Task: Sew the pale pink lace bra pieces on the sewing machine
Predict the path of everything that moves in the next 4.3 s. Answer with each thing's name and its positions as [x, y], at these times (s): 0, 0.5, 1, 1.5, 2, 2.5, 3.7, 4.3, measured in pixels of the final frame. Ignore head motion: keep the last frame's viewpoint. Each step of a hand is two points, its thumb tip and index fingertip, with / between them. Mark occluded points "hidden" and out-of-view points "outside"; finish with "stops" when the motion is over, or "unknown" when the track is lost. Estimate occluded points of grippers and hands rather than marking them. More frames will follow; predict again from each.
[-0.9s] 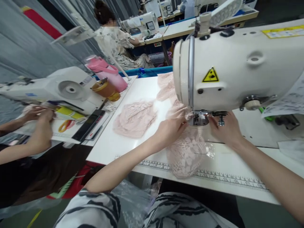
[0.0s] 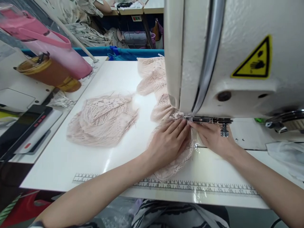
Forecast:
pale pink lace bra piece: [174, 152] [174, 149] [173, 145] [172, 140] [174, 134] [174, 136] [169, 128] [168, 131]
left hand: [189, 139]/[191, 127] [188, 138]/[191, 126] [189, 139]/[191, 130] [166, 173]/[173, 168] [162, 160]/[167, 158] [165, 155]/[170, 152] [183, 144]/[179, 150] [176, 145]/[187, 130]
right hand: [196, 127]/[189, 123] [195, 129]/[189, 121] [201, 135]/[193, 136] [200, 142]/[194, 142] [200, 143]/[193, 142] [197, 145]/[193, 142] [192, 146]/[187, 145] [193, 144]/[184, 145]

